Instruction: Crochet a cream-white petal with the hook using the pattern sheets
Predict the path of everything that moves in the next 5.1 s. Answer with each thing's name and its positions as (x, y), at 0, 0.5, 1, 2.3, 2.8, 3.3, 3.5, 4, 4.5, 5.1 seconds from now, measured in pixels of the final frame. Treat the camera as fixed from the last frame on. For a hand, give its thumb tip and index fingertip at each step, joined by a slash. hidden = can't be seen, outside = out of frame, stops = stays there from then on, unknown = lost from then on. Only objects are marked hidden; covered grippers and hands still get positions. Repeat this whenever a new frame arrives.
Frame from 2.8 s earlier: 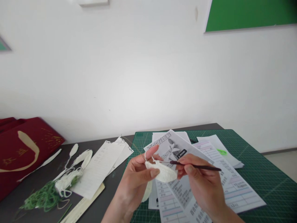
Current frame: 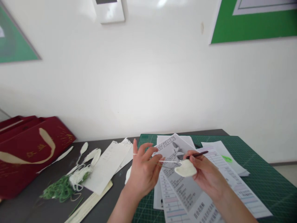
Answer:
dark-handled crochet hook: (196, 155) (196, 160) hidden (192, 160) (192, 157) (187, 156) stops
cream-white crocheted petal: (186, 168) (189, 175) hidden (170, 159) (171, 164) (173, 166) (171, 162) stops
left hand: (160, 160)/(166, 161) (157, 161)/(155, 176) (155, 136)/(138, 145) (168, 154)/(152, 136) (171, 158)/(156, 136) (171, 160)/(158, 137) (170, 158)/(157, 137) (172, 158)/(162, 137) (171, 157)/(159, 136) (170, 158)/(155, 137)
right hand: (189, 157)/(188, 155) (189, 163)/(189, 160) unknown

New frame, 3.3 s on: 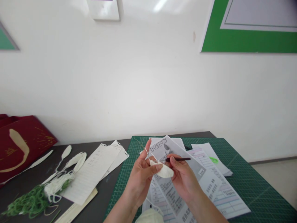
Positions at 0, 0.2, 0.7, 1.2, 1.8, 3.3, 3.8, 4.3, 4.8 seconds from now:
cream-white crocheted petal: (163, 170) (161, 166) (162, 167) (159, 166) (159, 168) (158, 166) (158, 166) (159, 168) (162, 169)
right hand: (170, 157)/(168, 157) (170, 158)/(168, 156) (171, 156)/(169, 153) (171, 157)/(170, 155) (172, 157)/(169, 154) (170, 160)/(169, 156) (169, 160)/(169, 156) (164, 168)/(165, 161) (165, 165)/(165, 162)

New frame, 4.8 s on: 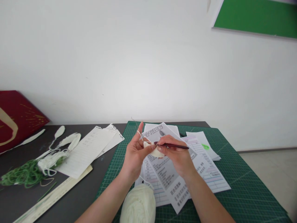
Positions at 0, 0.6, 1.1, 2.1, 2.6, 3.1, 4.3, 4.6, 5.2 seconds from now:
cream-white crocheted petal: (155, 151) (154, 146) stops
right hand: (158, 147)/(159, 145) (162, 141)/(160, 138) (158, 146)/(158, 140) (158, 147)/(158, 143) (159, 147)/(159, 144) (161, 146)/(161, 144) (161, 144)/(161, 139) (160, 144)/(161, 140) (159, 145)/(160, 141)

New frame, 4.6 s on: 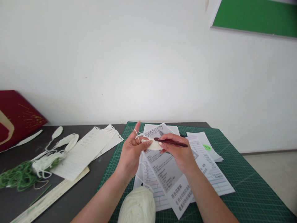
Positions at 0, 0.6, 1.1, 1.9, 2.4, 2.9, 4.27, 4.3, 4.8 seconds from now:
right hand: (160, 144)/(160, 140) (159, 145)/(160, 141) (160, 143)/(161, 139) (163, 140)/(164, 137) (163, 140)/(163, 137) (162, 141)/(162, 138) (163, 147)/(161, 138) stops

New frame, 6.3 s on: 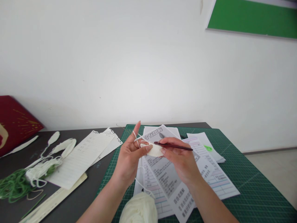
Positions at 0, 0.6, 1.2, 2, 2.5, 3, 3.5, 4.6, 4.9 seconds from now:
dark-handled crochet hook: (172, 146) (173, 147) (173, 147) (174, 148) (174, 148) (174, 149) stops
right hand: (161, 150)/(162, 143) (168, 151)/(163, 143) (165, 152)/(163, 144) (162, 152)/(163, 144) stops

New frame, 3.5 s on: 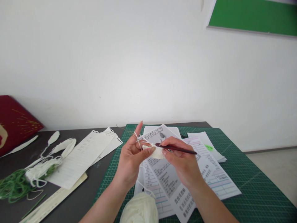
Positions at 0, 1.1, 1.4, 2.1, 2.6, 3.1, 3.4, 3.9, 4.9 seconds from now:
left hand: (154, 147)/(141, 123) (156, 148)/(144, 125) (156, 149)/(144, 125) (156, 149)/(145, 125) (156, 148)/(145, 126) stops

